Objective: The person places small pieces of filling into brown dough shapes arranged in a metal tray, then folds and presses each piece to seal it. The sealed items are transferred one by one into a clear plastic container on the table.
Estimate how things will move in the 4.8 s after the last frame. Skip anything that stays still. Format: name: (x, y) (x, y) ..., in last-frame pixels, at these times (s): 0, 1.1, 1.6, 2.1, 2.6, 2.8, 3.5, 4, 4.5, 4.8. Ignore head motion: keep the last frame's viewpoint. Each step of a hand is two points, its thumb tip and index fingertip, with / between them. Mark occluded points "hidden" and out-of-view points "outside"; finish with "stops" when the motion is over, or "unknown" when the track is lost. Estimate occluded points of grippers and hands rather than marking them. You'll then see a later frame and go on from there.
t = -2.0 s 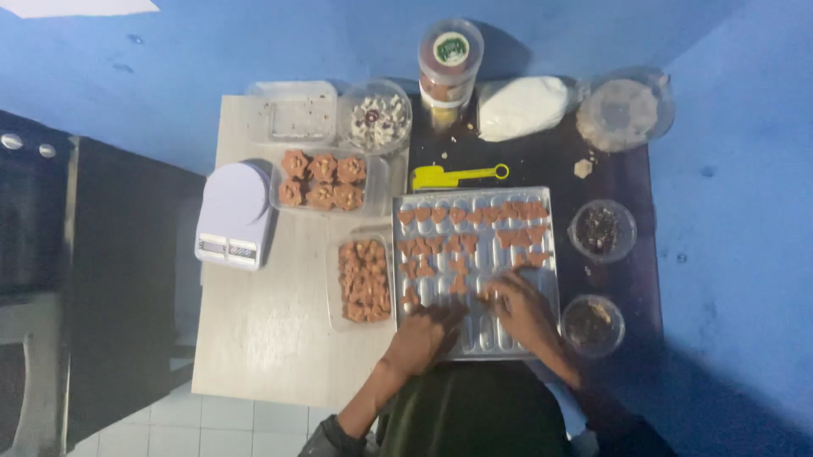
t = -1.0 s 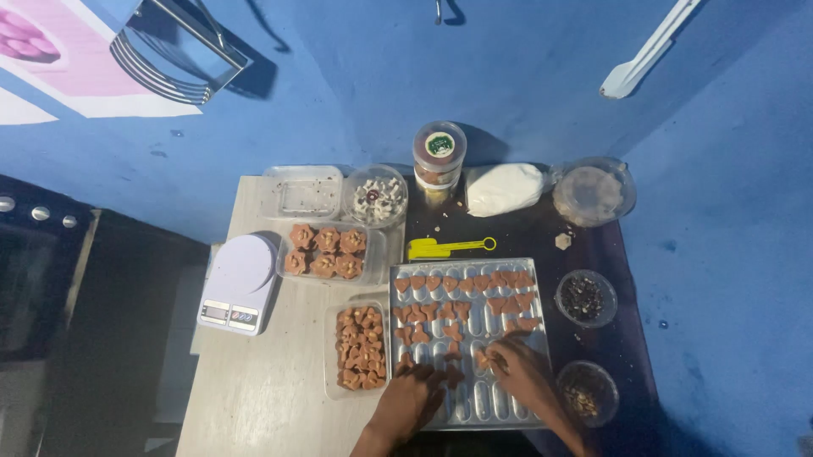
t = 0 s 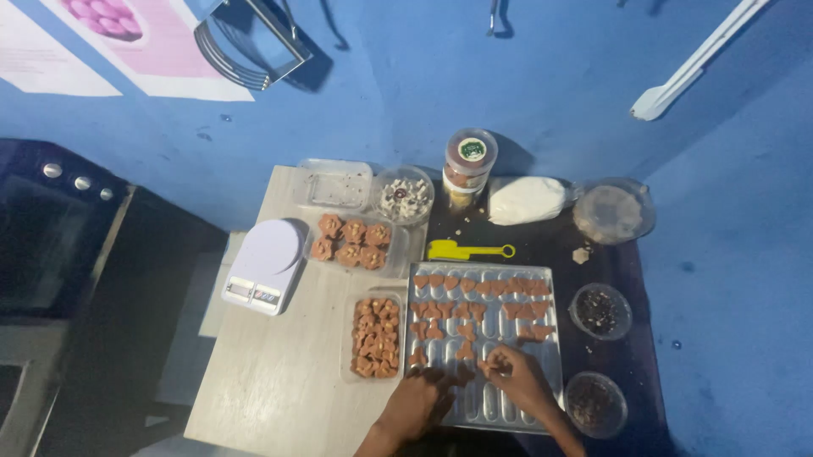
brown dough shape: (489, 366) (351, 366) (354, 336) (347, 333) (350, 331) (348, 331) hidden hidden hidden hidden
left hand: (450, 396)/(453, 384) (360, 439)/(362, 419) (348, 437)/(352, 417) (353, 432)/(357, 412) (357, 430)/(361, 406) (355, 433)/(362, 409) (420, 418)/(425, 401) (497, 408)/(500, 393) (527, 410)/(531, 393) (530, 406)/(533, 390)
right hand: (483, 369)/(493, 370) (359, 367)/(359, 353) (349, 346)/(351, 331) (346, 328)/(346, 321) (351, 328)/(351, 322) (350, 331)/(352, 323) (467, 398)/(466, 378) (577, 422)/(578, 410) (562, 414)/(565, 399) (564, 411)/(568, 399)

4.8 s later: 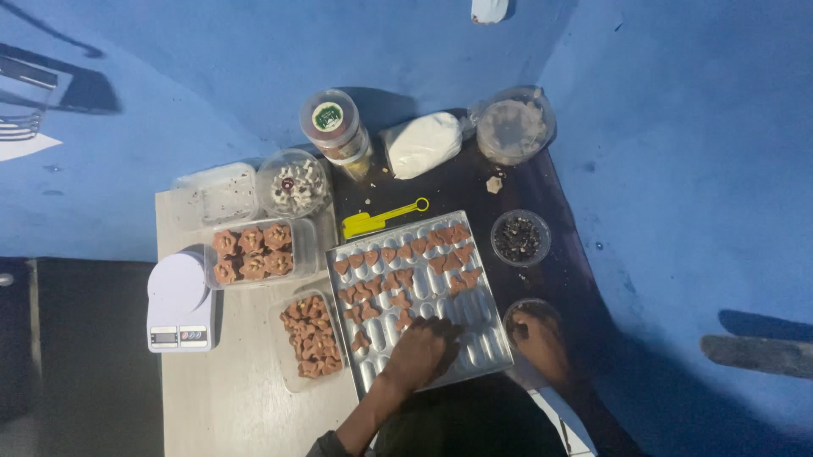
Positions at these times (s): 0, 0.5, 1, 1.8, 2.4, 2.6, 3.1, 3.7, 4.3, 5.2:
brown dough shape: (403, 320) (403, 320) (403, 320) (406, 315) (402, 314) (402, 314) (399, 313) (375, 327) (311, 360) (309, 356)
left hand: (459, 341)/(462, 324) (447, 338)/(448, 322) (419, 348)/(421, 330) (379, 373)/(381, 354) (379, 385)/(381, 366) (379, 384)/(380, 368) (377, 386)/(377, 368) (362, 398)/(361, 377) (315, 413)/(311, 395) (313, 416)/(310, 390)
right hand: (516, 325)/(519, 312) (515, 317)/(517, 309) (466, 314)/(461, 307) (399, 319)/(397, 314) (398, 311)/(396, 306) (401, 313)/(398, 309) (406, 315)/(391, 310) (371, 340)/(369, 326) (305, 368)/(299, 359) (307, 363)/(297, 358)

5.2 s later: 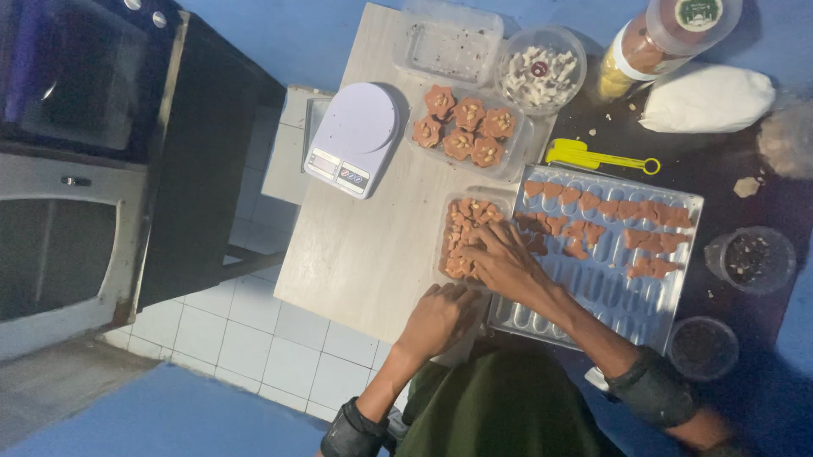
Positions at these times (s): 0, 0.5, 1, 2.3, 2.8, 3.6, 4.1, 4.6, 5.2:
left hand: (469, 320)/(477, 296) (515, 315)/(521, 295) (640, 336)/(645, 321) (653, 345)/(656, 329) (640, 342)/(647, 325) (548, 342)/(551, 324) (537, 339)/(545, 319) (542, 333)/(548, 316) (543, 334)/(549, 317)
right hand: (476, 267)/(466, 257) (555, 291)/(547, 274) (730, 355)/(724, 335) (700, 346)/(703, 331) (716, 342)/(718, 333) (590, 306)/(588, 296) (574, 300)/(575, 294) (572, 299)/(576, 293) (573, 300)/(568, 292)

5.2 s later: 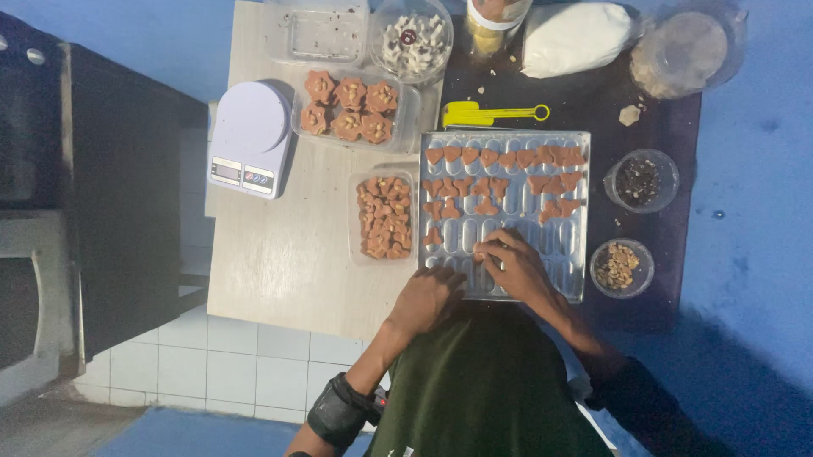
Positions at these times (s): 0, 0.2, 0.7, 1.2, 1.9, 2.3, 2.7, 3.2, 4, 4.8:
brown dough shape: (480, 254) (481, 254) (481, 254) (479, 253) (478, 252) (479, 254) (477, 252) (480, 254) (480, 255) (485, 217)
right hand: (482, 255)/(477, 248) (480, 260)/(477, 250) (482, 255)/(480, 251) (482, 255)/(478, 247) (476, 250)/(485, 254) (480, 255)/(478, 251) (480, 258)/(479, 254) (487, 265)/(483, 248) (486, 265)/(486, 255) (491, 233)/(499, 224)

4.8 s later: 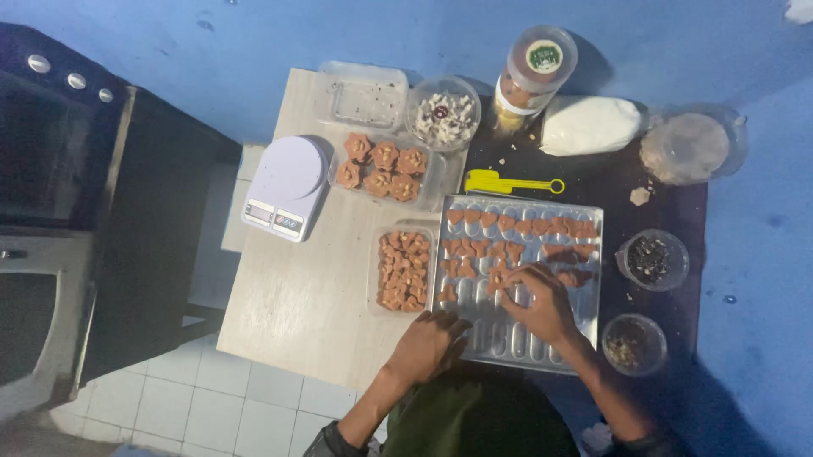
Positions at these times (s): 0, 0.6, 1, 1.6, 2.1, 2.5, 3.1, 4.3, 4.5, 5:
brown dough shape: (497, 279) (466, 281) (423, 271) (403, 272) (405, 271) hidden hidden hidden hidden hidden
left hand: (462, 343)/(467, 326) (439, 341)/(443, 324) (428, 335)/(430, 323) (422, 333)/(425, 318) (424, 334)/(433, 313) (459, 314)/(466, 299) (578, 335)/(582, 322) (592, 341)/(591, 330) (593, 344)/(592, 330) (588, 347)/(591, 334)
right hand: (502, 295)/(510, 287) (466, 291)/(472, 283) (424, 270)/(427, 263) (411, 259)/(410, 247) (411, 269)/(410, 249) (488, 298)/(485, 279) (621, 361)/(631, 345) (605, 333)/(612, 316) (610, 328)/(622, 317) (622, 343)/(634, 320)

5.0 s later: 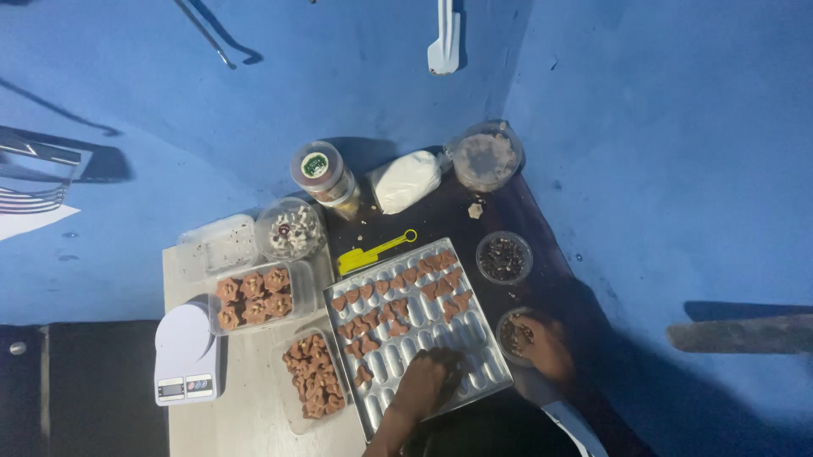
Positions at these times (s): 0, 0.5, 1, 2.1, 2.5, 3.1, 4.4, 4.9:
brown dough shape: (398, 328) (398, 328) (398, 328) (398, 328) (404, 334) (405, 333) (405, 334) (374, 354)
left hand: (461, 373)/(462, 359) (457, 378)/(460, 366) (456, 378)/(457, 364) (401, 411)/(402, 394) (397, 414)/(398, 398) (393, 414)/(394, 394) (391, 419)/(392, 398) (362, 418)/(362, 400)
right hand: (522, 344)/(521, 319) (516, 327)/(519, 322) (520, 326)/(514, 316) (405, 341)/(404, 332) (396, 338)/(394, 333) (397, 334)/(395, 328) (401, 345)/(397, 331) (362, 373)/(359, 352)

